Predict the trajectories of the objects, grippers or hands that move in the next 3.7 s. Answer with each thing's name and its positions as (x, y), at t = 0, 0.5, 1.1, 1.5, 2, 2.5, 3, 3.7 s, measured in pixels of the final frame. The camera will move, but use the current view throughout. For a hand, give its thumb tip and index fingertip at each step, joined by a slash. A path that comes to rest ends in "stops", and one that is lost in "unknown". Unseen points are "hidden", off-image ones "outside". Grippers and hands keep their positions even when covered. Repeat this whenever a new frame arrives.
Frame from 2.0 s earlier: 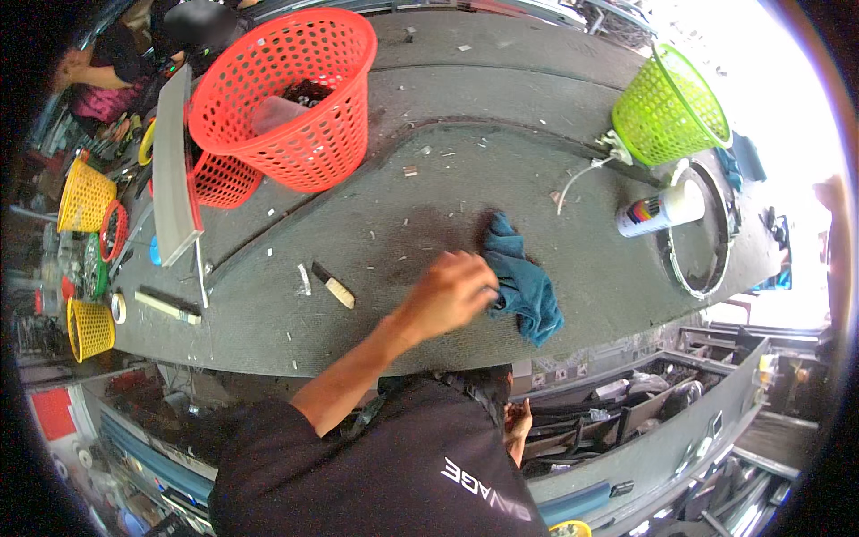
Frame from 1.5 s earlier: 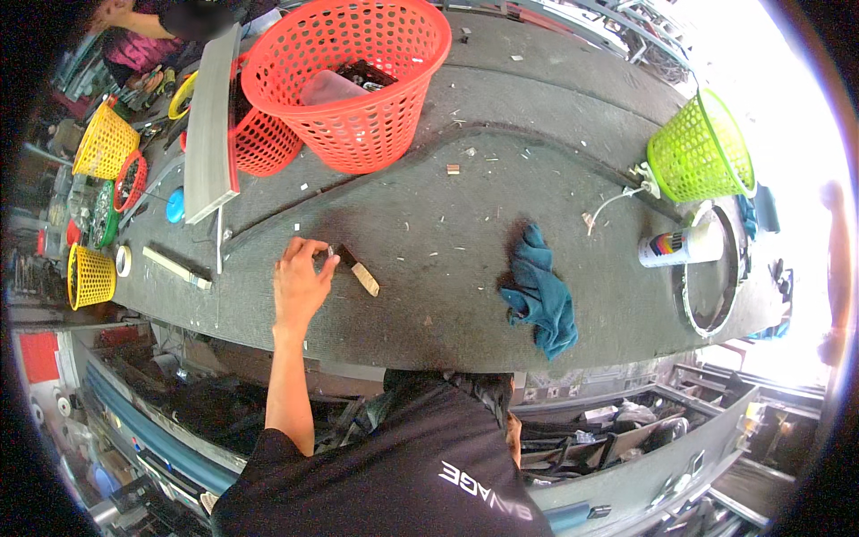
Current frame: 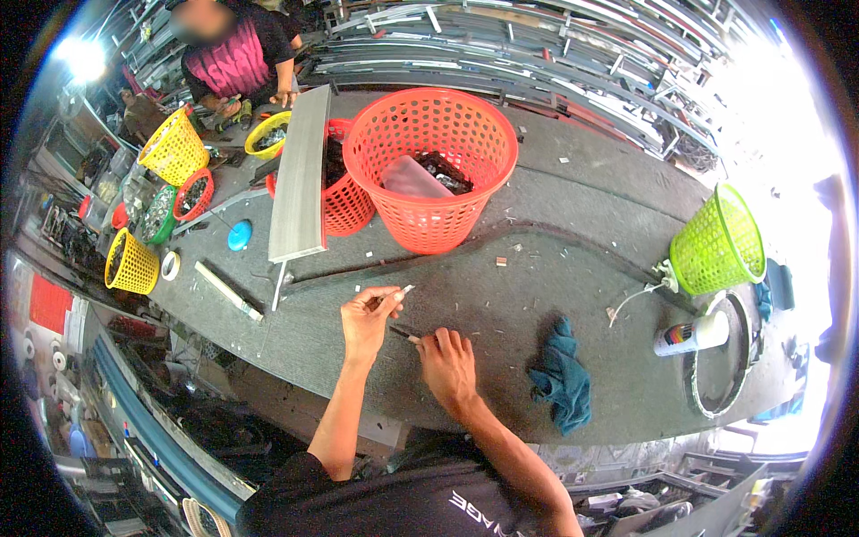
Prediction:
small knife with cream taped handle: (409, 337) (520, 359) (607, 435) (609, 470) (604, 477) (595, 472) stops
small white tape strip: (404, 291) (489, 328) (583, 429) (600, 448) (597, 458) (588, 454) stops
left hand: (396, 294)/(398, 291) (477, 329)/(479, 321) (569, 417)/(574, 413) (590, 440)/(594, 435) (580, 447)/(587, 443) (575, 447)/(585, 440) (574, 447)/(595, 437) (577, 448)/(589, 447)
right hand: (420, 349)/(429, 345) (526, 370)/(521, 374) (602, 434)/(601, 429) (597, 452)/(595, 450) (592, 464)/(591, 461) (587, 459)/(578, 460) stops

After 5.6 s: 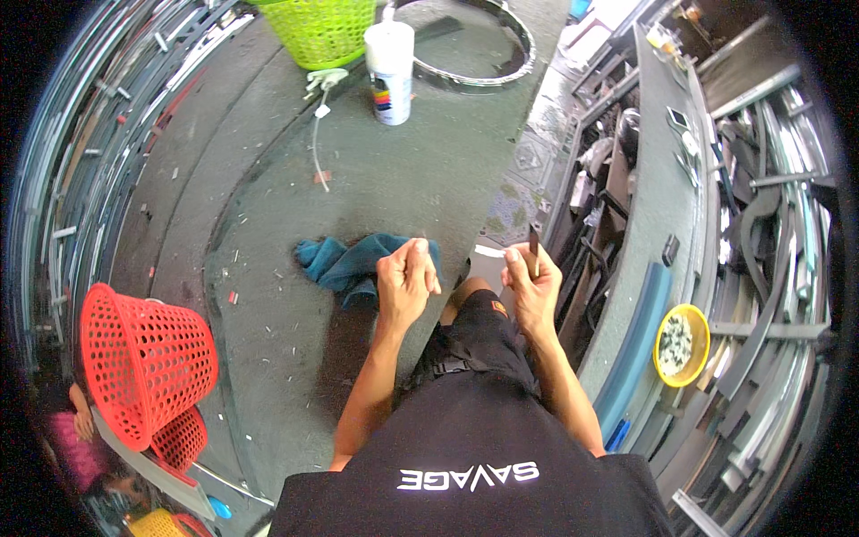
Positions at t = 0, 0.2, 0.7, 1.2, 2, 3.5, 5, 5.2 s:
small knife with cream taped handle: (534, 250) (536, 253) (498, 249) (435, 211) (255, 207) (227, 276) (236, 277) (236, 278)
small white tape strip: (490, 251) (492, 254) (459, 265) (406, 239) (250, 242) (214, 286) stops
left hand: (416, 238)/(427, 266) (309, 253)/(326, 266) (250, 318)/(251, 315) (253, 329)/(264, 337) (225, 318)/(236, 316) (216, 297)/(216, 292) (215, 306)/(215, 286) (215, 307)/(214, 286)
right hand: (509, 250)/(506, 254) (511, 250)/(507, 256) (475, 256)/(475, 264) (418, 225)/(426, 234) (249, 226)/(260, 221) (228, 282)/(237, 275) (234, 286)/(232, 280) (234, 287)/(233, 279)

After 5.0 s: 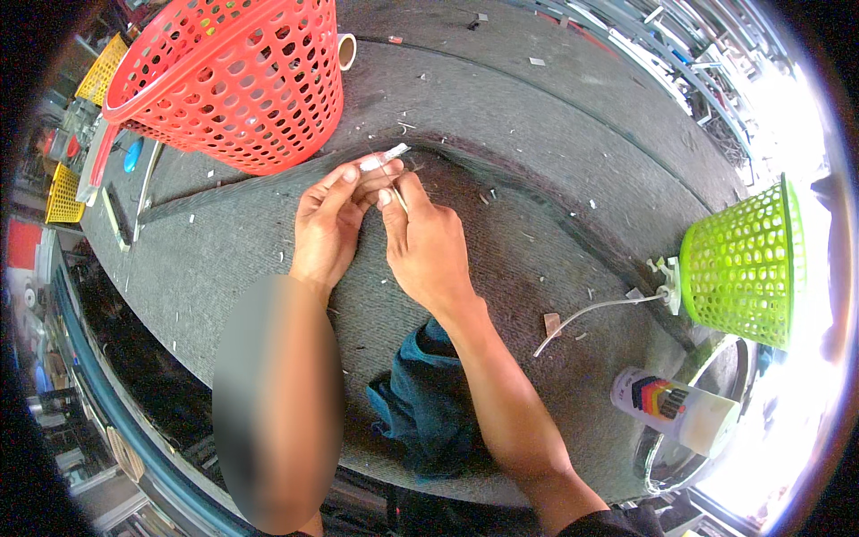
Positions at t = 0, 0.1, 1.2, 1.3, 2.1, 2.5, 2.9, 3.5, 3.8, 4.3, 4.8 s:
small knife with cream taped handle: (399, 197) (398, 198) (377, 201) (379, 200) (393, 193) (401, 196) (391, 218) (415, 200) (435, 187) (422, 186) (440, 189)
small white tape strip: (389, 156) (390, 155) (366, 171) (366, 170) (390, 160) (397, 160) (378, 188) (383, 202) (385, 208) (376, 185) (329, 165)
left hand: (349, 168)/(381, 159) (347, 167)/(381, 157) (347, 174)/(366, 171) (350, 173)/(367, 171) (376, 164)/(382, 167) (382, 161)/(390, 168) (372, 192)/(378, 191) (375, 193)/(375, 190) (379, 203)/(382, 202) (370, 173)/(373, 176) (328, 156)/(339, 161)
right hand: (383, 199)/(394, 190) (383, 198)/(395, 191) (365, 208)/(369, 190) (365, 207)/(365, 191) (377, 201)/(380, 238) (383, 202)/(385, 239) (371, 229)/(386, 259) (395, 204)/(402, 207) (406, 184)/(414, 197) (401, 179)/(418, 195) (422, 178)/(437, 190)

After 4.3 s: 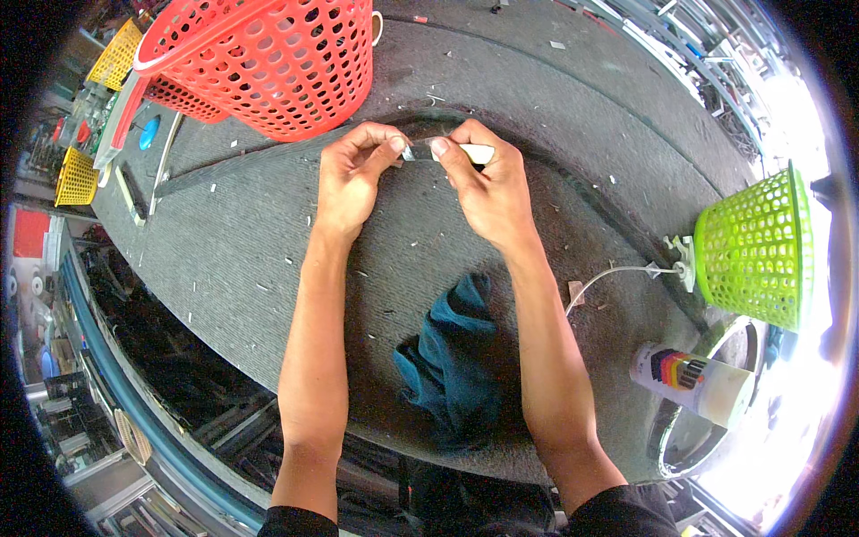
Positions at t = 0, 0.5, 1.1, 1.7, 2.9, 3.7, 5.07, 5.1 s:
small knife with cream taped handle: (454, 153) (471, 157) (459, 140) hidden (453, 136) (450, 138) (458, 132) (458, 132)
small white tape strip: (407, 152) (361, 131) (384, 139) (428, 146) (439, 143) (436, 147) (430, 138) (430, 138)
left hand: (401, 140)/(404, 144) (360, 123)/(371, 128) (370, 132)/(381, 127) (419, 137)/(418, 135) (434, 143)/(434, 148) (427, 146)/(427, 148) stops
right hand: (434, 145)/(449, 162) (454, 145)/(468, 158) (452, 126)/(446, 138) (477, 126)/(477, 129) (439, 152)/(442, 148) (437, 152)/(442, 156) (441, 144)/(445, 145) (441, 144)/(445, 145)

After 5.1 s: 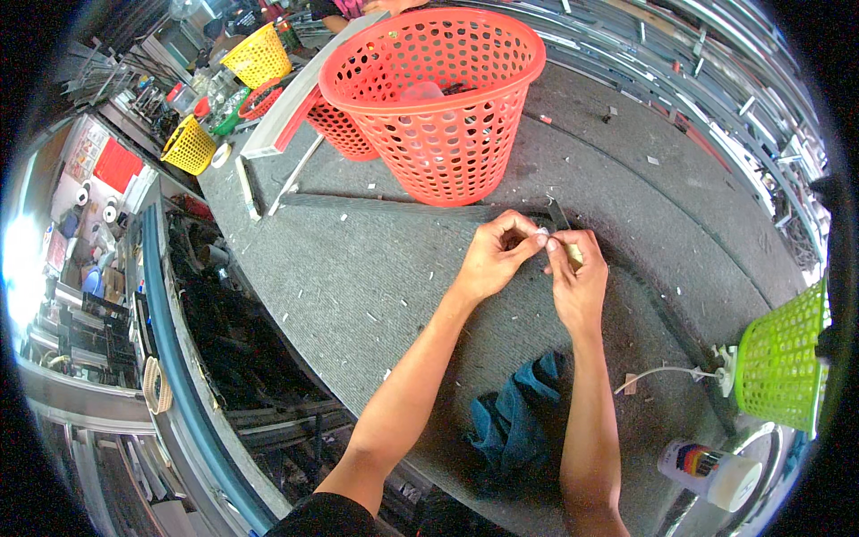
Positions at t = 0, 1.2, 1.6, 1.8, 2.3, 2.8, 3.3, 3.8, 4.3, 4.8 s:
small white tape strip: (544, 234) (554, 229) (546, 243) (545, 243) (541, 239) (541, 238) (537, 240) (539, 240) (513, 214) (497, 213)
left hand: (541, 240)/(539, 238) (543, 236)/(545, 224) (541, 235)/(540, 232) (539, 235)/(541, 229) (535, 240)/(532, 221) (539, 243)/(536, 224) (534, 232)/(532, 232) (533, 228)/(534, 231) (503, 209)/(512, 213) (492, 204)/(508, 215)

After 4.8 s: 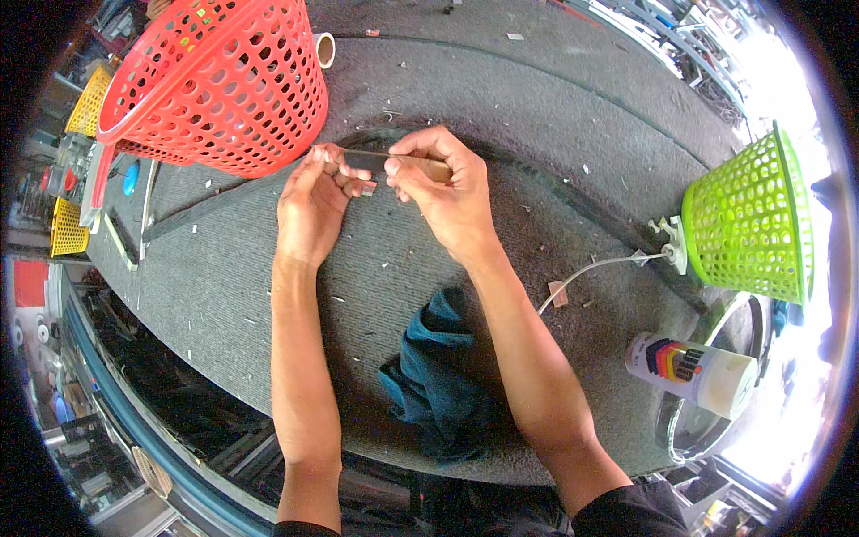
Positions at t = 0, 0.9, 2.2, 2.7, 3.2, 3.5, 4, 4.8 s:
small knife with cream taped handle: (397, 161) (392, 167) (400, 167) (402, 162) (407, 156) (409, 160) (418, 159) (426, 138)
small white tape strip: (326, 154) (332, 164) (348, 165) (353, 158) (359, 151) (363, 147) (372, 146) (361, 154)
left hand: (316, 148)/(340, 152) (319, 147)/(346, 155) (338, 147)/(344, 165) (342, 150)/(353, 162) (350, 151)/(367, 161) (355, 152)/(369, 161) (363, 153)/(376, 163) (349, 158)/(360, 155)
right hand: (389, 164)/(393, 153) (382, 164)/(387, 154) (395, 164)/(402, 156) (399, 157)/(407, 151) (407, 149)/(404, 154) (408, 151)/(404, 152) (421, 151)/(414, 151) (427, 136)/(427, 134)

